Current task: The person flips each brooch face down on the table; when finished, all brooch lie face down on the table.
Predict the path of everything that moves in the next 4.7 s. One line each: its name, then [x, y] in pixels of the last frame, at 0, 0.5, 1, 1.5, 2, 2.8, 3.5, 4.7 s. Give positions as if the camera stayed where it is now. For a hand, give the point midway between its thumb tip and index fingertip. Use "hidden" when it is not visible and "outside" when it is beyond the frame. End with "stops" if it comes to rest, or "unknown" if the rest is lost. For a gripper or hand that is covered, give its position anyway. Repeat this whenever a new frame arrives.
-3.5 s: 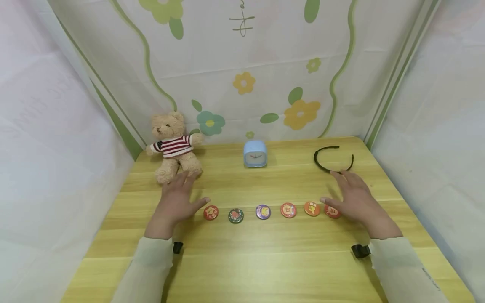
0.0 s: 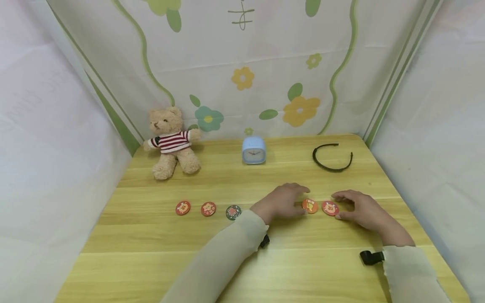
left hand: [309, 202] [319, 204] [323, 208] [326, 210] [327, 210] [326, 203] stops

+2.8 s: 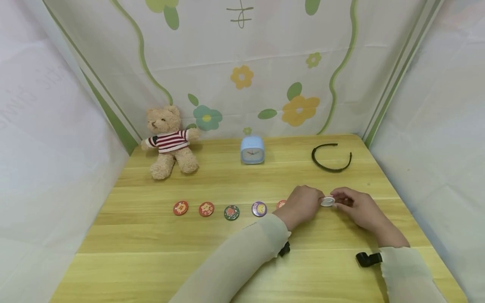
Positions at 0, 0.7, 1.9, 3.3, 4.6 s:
left hand: [325, 203] [327, 201] [325, 202] [313, 209] [310, 203]
right hand: [334, 202] [333, 205] [338, 207] [318, 210] [317, 204]

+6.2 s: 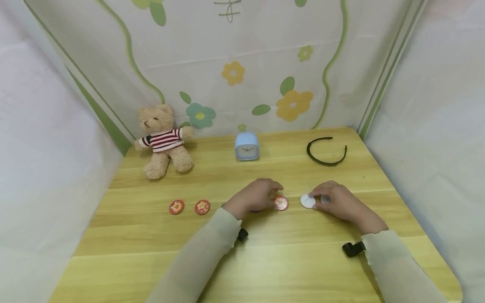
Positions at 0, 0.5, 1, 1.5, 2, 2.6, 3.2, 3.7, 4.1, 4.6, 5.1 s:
left hand: [282, 199] [283, 205] [284, 204] [285, 204] [283, 204] [283, 197] [283, 202] [284, 203] [284, 204] [263, 199] [255, 206]
right hand: [313, 203] [313, 203] [298, 201] [287, 206] [288, 203] [290, 197] [290, 200] stops

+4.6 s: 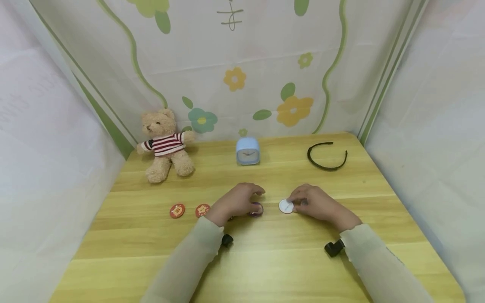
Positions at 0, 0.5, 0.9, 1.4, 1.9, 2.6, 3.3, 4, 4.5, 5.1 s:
purple brooch with yellow motif: [256, 210] [257, 208] [264, 207] [264, 207] [262, 210] [263, 202] [263, 204] stops
left hand: [264, 203] [256, 209] [263, 209] [262, 209] [261, 209] [260, 203] [260, 204] [263, 207] [260, 207] [224, 211]
right hand: [291, 206] [291, 206] [290, 206] [273, 208] [264, 211] [267, 202] [269, 204] [268, 208] stops

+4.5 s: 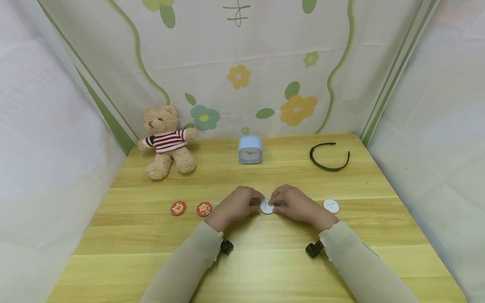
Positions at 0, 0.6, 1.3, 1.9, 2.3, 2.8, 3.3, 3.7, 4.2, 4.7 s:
dark green brooch with red center: hidden [230, 212] [242, 207] [244, 208] [243, 209] [243, 203] [243, 205] stops
left hand: [263, 206] [226, 209] [241, 210] [241, 210] [242, 210] [240, 204] [240, 205] [241, 206] [241, 209] [234, 205]
right hand: [272, 209] [272, 209] [270, 207] [248, 212] [245, 211] [247, 202] [247, 204] [246, 206] stops

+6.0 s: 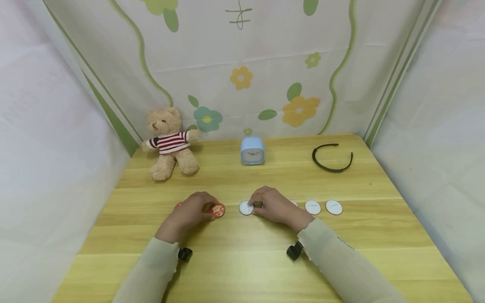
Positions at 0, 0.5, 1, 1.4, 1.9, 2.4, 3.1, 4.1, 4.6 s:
red brooch with yellow emblem: [178, 205] [178, 205] [178, 205] [178, 205] [178, 205] [178, 205] [178, 205] [182, 209] [194, 210]
left hand: [216, 212] [219, 213] [218, 214] [218, 212] [215, 205] [215, 206] [217, 211] [177, 209] [191, 211]
right hand: [250, 210] [235, 209] [220, 214] [221, 213] [223, 203] [224, 203] [223, 211] stops

